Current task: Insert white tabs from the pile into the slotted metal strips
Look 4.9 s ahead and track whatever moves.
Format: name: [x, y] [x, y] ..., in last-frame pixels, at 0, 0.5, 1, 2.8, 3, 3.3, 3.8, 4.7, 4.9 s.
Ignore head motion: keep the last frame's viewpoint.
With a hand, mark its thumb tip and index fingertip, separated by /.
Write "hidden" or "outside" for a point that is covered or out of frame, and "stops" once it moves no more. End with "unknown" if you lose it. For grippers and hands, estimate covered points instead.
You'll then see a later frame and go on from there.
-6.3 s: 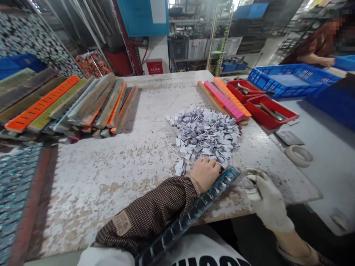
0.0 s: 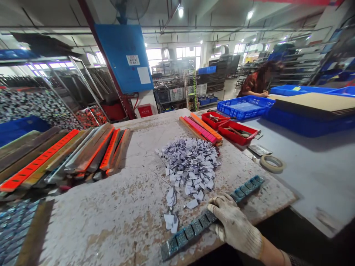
blue-gray slotted metal strip: [215, 216] [222, 213] [222, 211] [217, 201] [217, 201] [217, 201] [222, 205] [217, 205] [217, 203]
white tab: hidden hidden hidden [201, 250] [204, 249] [200, 257] hidden hidden hidden

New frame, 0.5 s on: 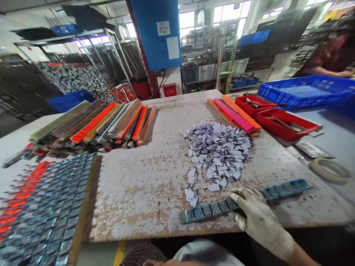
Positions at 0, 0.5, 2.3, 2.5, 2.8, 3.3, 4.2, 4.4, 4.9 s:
blue-gray slotted metal strip: [247, 202] [247, 199] [247, 189] [247, 189] [247, 189] [248, 194] [243, 193] stops
white tab: hidden hidden hidden hidden hidden hidden hidden [194, 195] [219, 217]

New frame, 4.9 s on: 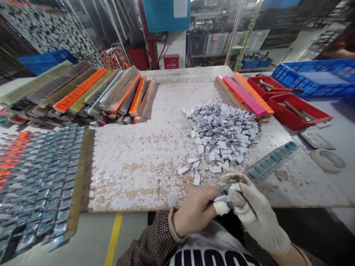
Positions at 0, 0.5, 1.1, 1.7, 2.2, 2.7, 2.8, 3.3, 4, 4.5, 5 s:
blue-gray slotted metal strip: [252, 175] [252, 175] [247, 176] [247, 176] [245, 176] [244, 175] [244, 176] [243, 176] [251, 175] stops
white tab: [223, 199] [242, 226] [234, 197] [227, 196] [229, 194] [227, 194] [227, 194] [227, 194] [227, 195] hidden hidden
white tab: [184, 170] [184, 170] [184, 170] [184, 170] [184, 170] [184, 170] [184, 170] [184, 170] [185, 171] [216, 181] [231, 201]
left hand: [230, 206]/[218, 208] [246, 236]/[225, 236] [221, 213]/[213, 198] [217, 216]/[210, 201] [221, 215]/[210, 202] [219, 214]/[209, 202] [218, 212]/[209, 202] [217, 213]/[209, 203] [181, 177]/[183, 175] [212, 186]/[209, 187] [236, 206]/[214, 213]
right hand: [234, 192]/[231, 197] [250, 217]/[240, 210] [236, 195]/[237, 197] [227, 190]/[226, 190] [229, 191]/[229, 192] [229, 193]/[227, 190] [230, 192]/[228, 190] [229, 190]/[227, 194] [248, 189]/[245, 190] [225, 187]/[223, 180] [241, 200]/[237, 205]

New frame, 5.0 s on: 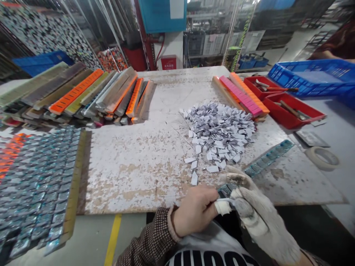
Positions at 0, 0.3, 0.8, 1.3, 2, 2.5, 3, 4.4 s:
blue-gray slotted metal strip: [248, 173] [248, 173] [248, 173] [245, 174] [237, 178] [237, 178] [237, 178] [232, 183]
white tab: [226, 200] [249, 235] [241, 209] [230, 188] hidden hidden hidden hidden
white tab: [194, 178] [194, 178] [194, 178] [200, 178] [210, 182] [221, 198] [234, 204] hidden
left hand: [232, 205]/[210, 212] [256, 253]/[230, 244] [229, 211]/[215, 207] [197, 182]/[196, 179] [208, 189]/[209, 183] [226, 204]/[210, 212] [238, 210]/[217, 215] [188, 166]/[188, 162]
right hand: [237, 199]/[233, 204] [253, 224]/[246, 209] [246, 202]/[239, 196] [230, 183]/[228, 184] [226, 187]/[223, 186] [229, 195]/[231, 201] unknown

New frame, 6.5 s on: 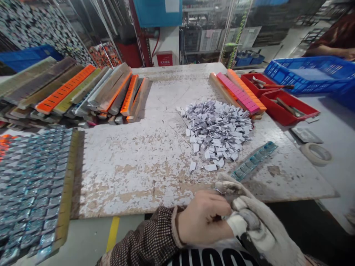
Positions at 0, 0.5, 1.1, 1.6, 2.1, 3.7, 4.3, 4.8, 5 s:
blue-gray slotted metal strip: [233, 179] [224, 185] [221, 184] [221, 184] [222, 183] [229, 185] stops
white tab: [234, 213] [228, 190] [227, 187] [229, 188] [228, 190] hidden hidden hidden hidden
white tab: hidden hidden hidden hidden hidden [198, 158] [221, 182] [243, 220] [233, 203]
left hand: [251, 230]/[217, 222] [207, 221]/[205, 203] [206, 214]/[203, 202] [205, 214]/[203, 201] [206, 214]/[203, 201] [194, 166]/[197, 164] [228, 189]/[214, 185] [256, 232]/[218, 229] [239, 207]/[211, 213]

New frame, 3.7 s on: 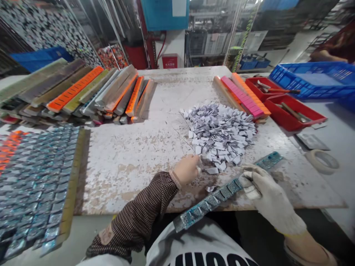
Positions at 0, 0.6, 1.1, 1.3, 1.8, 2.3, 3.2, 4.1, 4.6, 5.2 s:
blue-gray slotted metal strip: [231, 189] [232, 189] [232, 189] [232, 189] [226, 192] [222, 192] [249, 178] stops
white tab: [200, 160] [222, 186] [243, 224] [234, 207] [234, 196] [223, 195] hidden hidden hidden hidden
white tab: hidden hidden hidden hidden hidden hidden [222, 184] [226, 180] [225, 189] [226, 193]
left hand: [196, 169]/[198, 166] [229, 193]/[216, 188] [256, 237]/[219, 232] [240, 211]/[212, 216] [218, 220]/[207, 197] [214, 228]/[205, 207] [223, 189]/[216, 185] [221, 190]/[222, 185] [221, 195]/[216, 199] [223, 197]/[210, 203]
right hand: [242, 179]/[242, 178] [231, 184]/[225, 185] unknown

